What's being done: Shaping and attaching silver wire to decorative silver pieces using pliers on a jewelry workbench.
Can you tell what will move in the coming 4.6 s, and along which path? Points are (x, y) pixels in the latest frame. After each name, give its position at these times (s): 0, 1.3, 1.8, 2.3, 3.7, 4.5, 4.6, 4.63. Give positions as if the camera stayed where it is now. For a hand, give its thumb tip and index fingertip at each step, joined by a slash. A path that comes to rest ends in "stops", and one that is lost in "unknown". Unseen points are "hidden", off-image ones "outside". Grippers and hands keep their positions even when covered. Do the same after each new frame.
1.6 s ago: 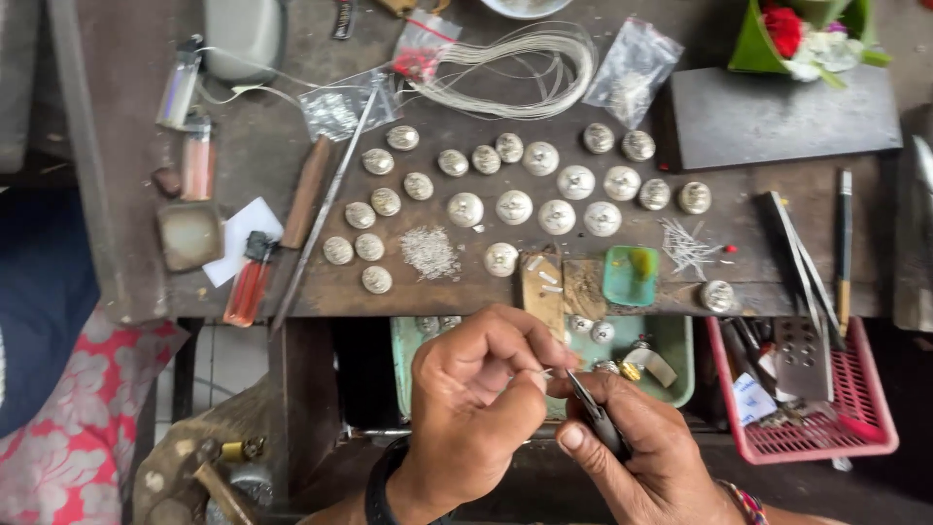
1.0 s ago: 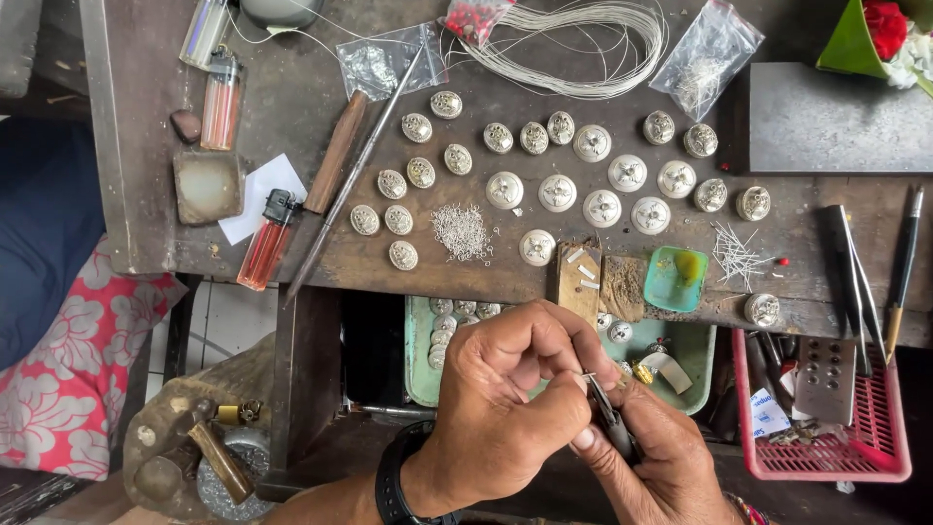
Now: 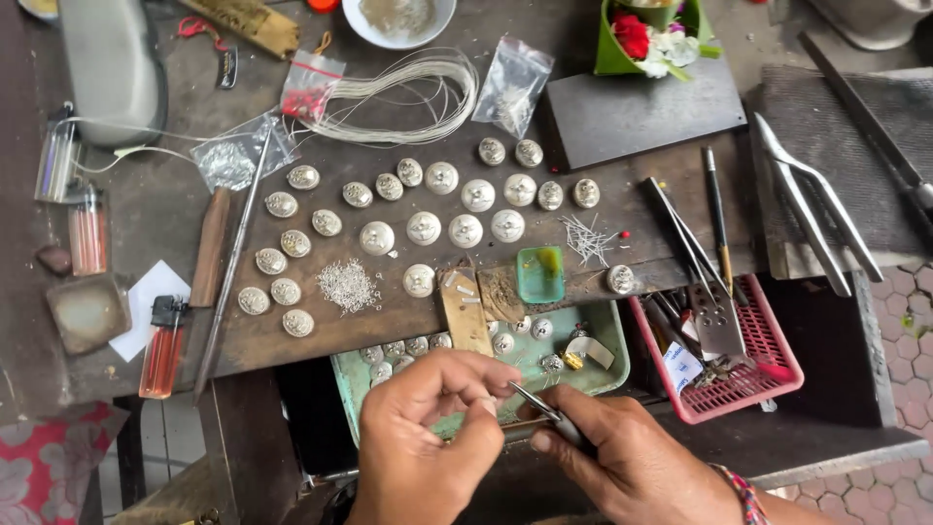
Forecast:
silver needle-nose pliers: (795, 178) (795, 178) (795, 178) (795, 178) (795, 178) (824, 146) (909, 176) (923, 143)
black-handled metal snips: (561, 421) (556, 398) (562, 394) (559, 395) (871, 151) (861, 139) stops
short piece of silver wire: (509, 385) hidden hidden hidden (529, 397) hidden hidden hidden
left hand: (488, 404)/(487, 416) (436, 319)/(446, 324) (427, 316)/(435, 306) (439, 319)/(449, 311) (512, 382)/(521, 387) (502, 382)/(517, 385) stops
right hand: (533, 437)/(542, 435) (556, 408)/(548, 374) (551, 399)/(552, 369) (549, 400)/(550, 370) (881, 190)/(908, 169) (866, 196)/(878, 184) (911, 184)/(898, 179) (917, 182)/(893, 187)

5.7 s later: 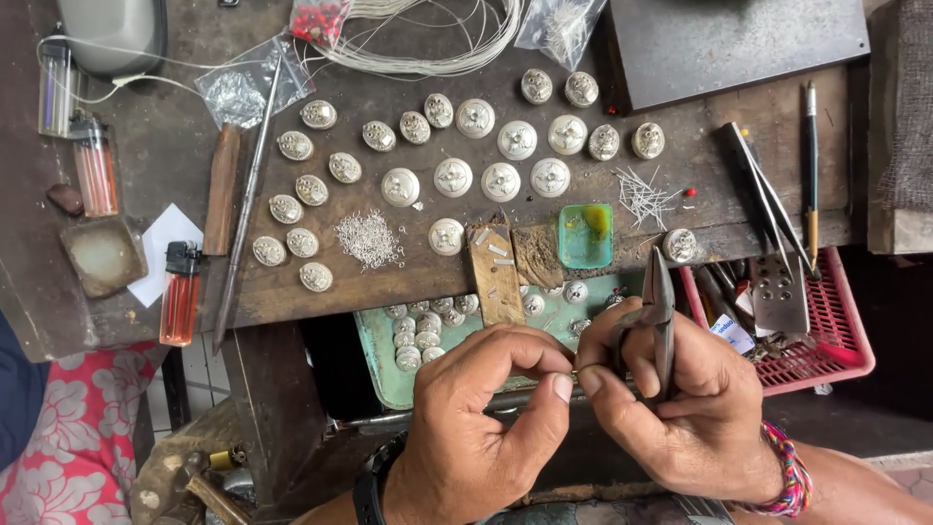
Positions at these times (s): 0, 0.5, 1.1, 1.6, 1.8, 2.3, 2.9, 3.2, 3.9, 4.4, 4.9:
silver needle-nose pliers: (659, 309) (599, 335) (511, 408) (513, 405) (517, 405) (544, 403) (537, 396) (555, 382) (535, 393) (538, 392) (556, 395)
short piece of silver wire: (574, 373) (516, 385) (462, 372) (464, 372) (466, 371) (482, 371) (484, 360) (475, 353) (486, 358) (490, 357) (506, 358)
left hand: (558, 374)/(562, 373) (501, 386)/(498, 389) (448, 373)/(432, 384) (450, 377)/(429, 389) (450, 376)/(430, 388) (459, 379)/(458, 388) (467, 355)/(467, 369) (458, 346)/(467, 357) (466, 350)/(484, 360) (474, 347)/(481, 366) (466, 368)/(473, 357)
right hand: (589, 373)/(661, 391) (575, 412)/(598, 411) (518, 429)/(516, 492) (523, 423)/(564, 469) (527, 421)/(569, 467) (561, 414)/(600, 454) (557, 417)/(580, 457) (579, 412)/(596, 455) (552, 418)/(541, 484) (550, 410)/(557, 476) (571, 412)/(602, 471)

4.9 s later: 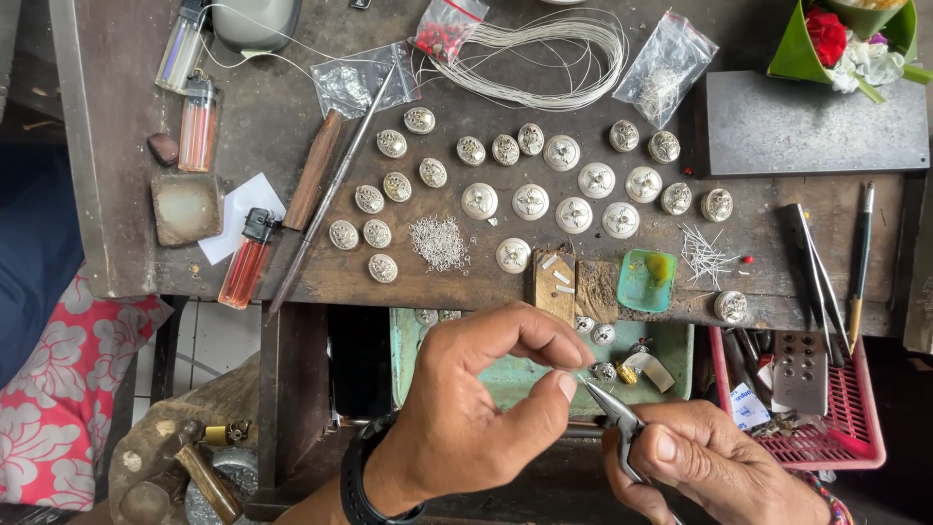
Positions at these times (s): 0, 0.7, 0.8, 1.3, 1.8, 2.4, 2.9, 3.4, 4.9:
silver needle-nose pliers: (625, 421) (634, 419) (636, 419) (638, 420) (643, 421) (638, 422) (627, 420) (622, 419) (616, 400)
short piece of silver wire: (579, 378) (593, 376) (595, 376) (601, 378) (607, 382) (606, 382) (602, 375) (599, 371) (594, 363)
left hand: (567, 376)/(573, 369) (574, 367)/(584, 369) (578, 362)/(590, 368) (595, 367)/(600, 370) (604, 370)/(611, 375) (600, 370)/(609, 381) (600, 364)/(605, 373) stops
right hand: (650, 438)/(659, 504) (663, 429)/(679, 506) (666, 431)/(674, 504) (673, 431)/(687, 501) (685, 430)/(706, 498) (677, 434)/(686, 500) (664, 432)/(659, 503) (653, 433)/(649, 503) (626, 426)/(648, 438)

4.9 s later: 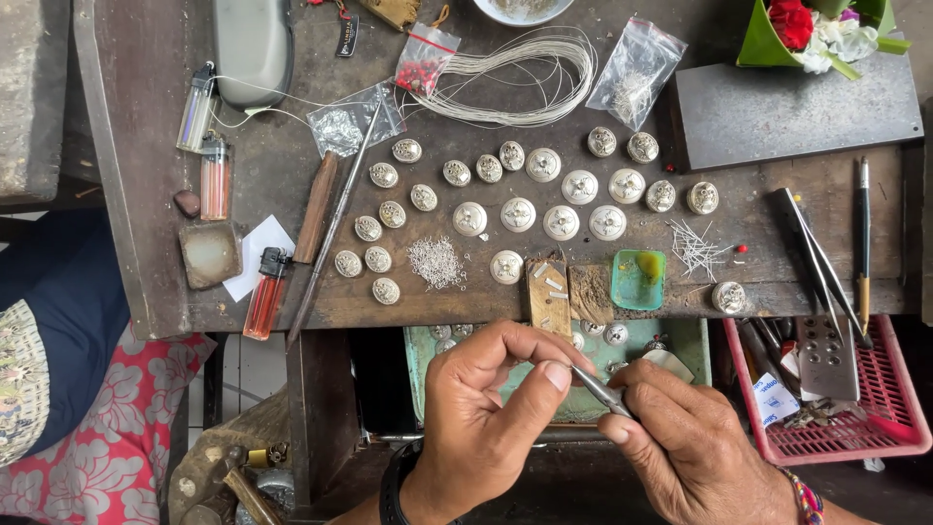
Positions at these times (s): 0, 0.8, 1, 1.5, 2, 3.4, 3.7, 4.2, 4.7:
silver needle-nose pliers: (612, 401) (712, 343) outside outside stops
black-handled metal snips: hidden outside outside outside hidden (541, 395) (542, 395) (551, 393) (558, 395)
short piece of silver wire: (571, 366) hidden hidden hidden hidden (507, 352) stops
left hand: (559, 365)/(568, 374) (551, 366)/(557, 380) (554, 374)/(556, 386) (558, 371)/(559, 388) (553, 367)/(550, 379) (498, 346)/(490, 367) stops
right hand: (613, 425)/(640, 436) (814, 384)/(774, 368) outside outside outside (584, 422)/(578, 437) (584, 423)/(579, 439) (585, 418)/(588, 440) (585, 420)/(591, 439)

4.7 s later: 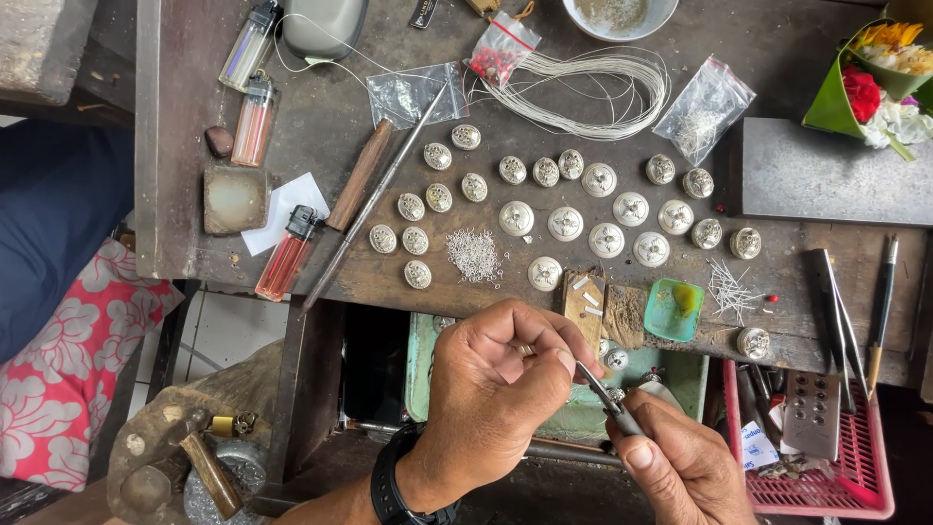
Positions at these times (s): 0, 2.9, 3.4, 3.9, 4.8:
silver needle-nose pliers: outside outside outside outside (775, 370)
black-handled metal snips: (620, 414) outside outside outside hidden
short piece of silver wire: (577, 363) hidden hidden hidden (574, 305)
right hand: (628, 443)/(618, 463) outside outside outside (812, 409)/(801, 401)

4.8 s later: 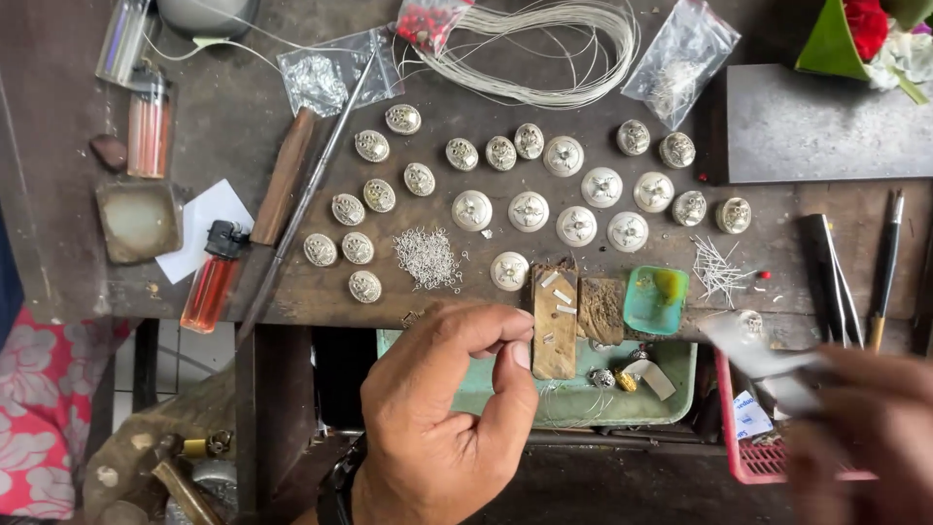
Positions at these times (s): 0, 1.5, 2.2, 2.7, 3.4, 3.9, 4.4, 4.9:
silver needle-nose pliers: (773, 372) (629, 415) (663, 442) (561, 458) (559, 453) (559, 451) (591, 459) (621, 466)
short piece of silver wire: (534, 335) (557, 387) (541, 423) (540, 412) (538, 406) (539, 403) (558, 414) (575, 422)
left hand: (510, 340)/(521, 326) (535, 398)/(535, 399) (520, 407)/(529, 419) (510, 408)/(527, 427) (505, 401)/(526, 420) (513, 398)/(525, 414) (526, 414)/(547, 426) (546, 428)/(552, 433)
right hand: (815, 412)/(801, 403) (656, 451)/(699, 431) (686, 478)/(684, 471) (594, 486)/(586, 511) (589, 476)/(576, 503) (592, 476)/(572, 507) (621, 471)/(612, 523) (656, 475)/(670, 524)

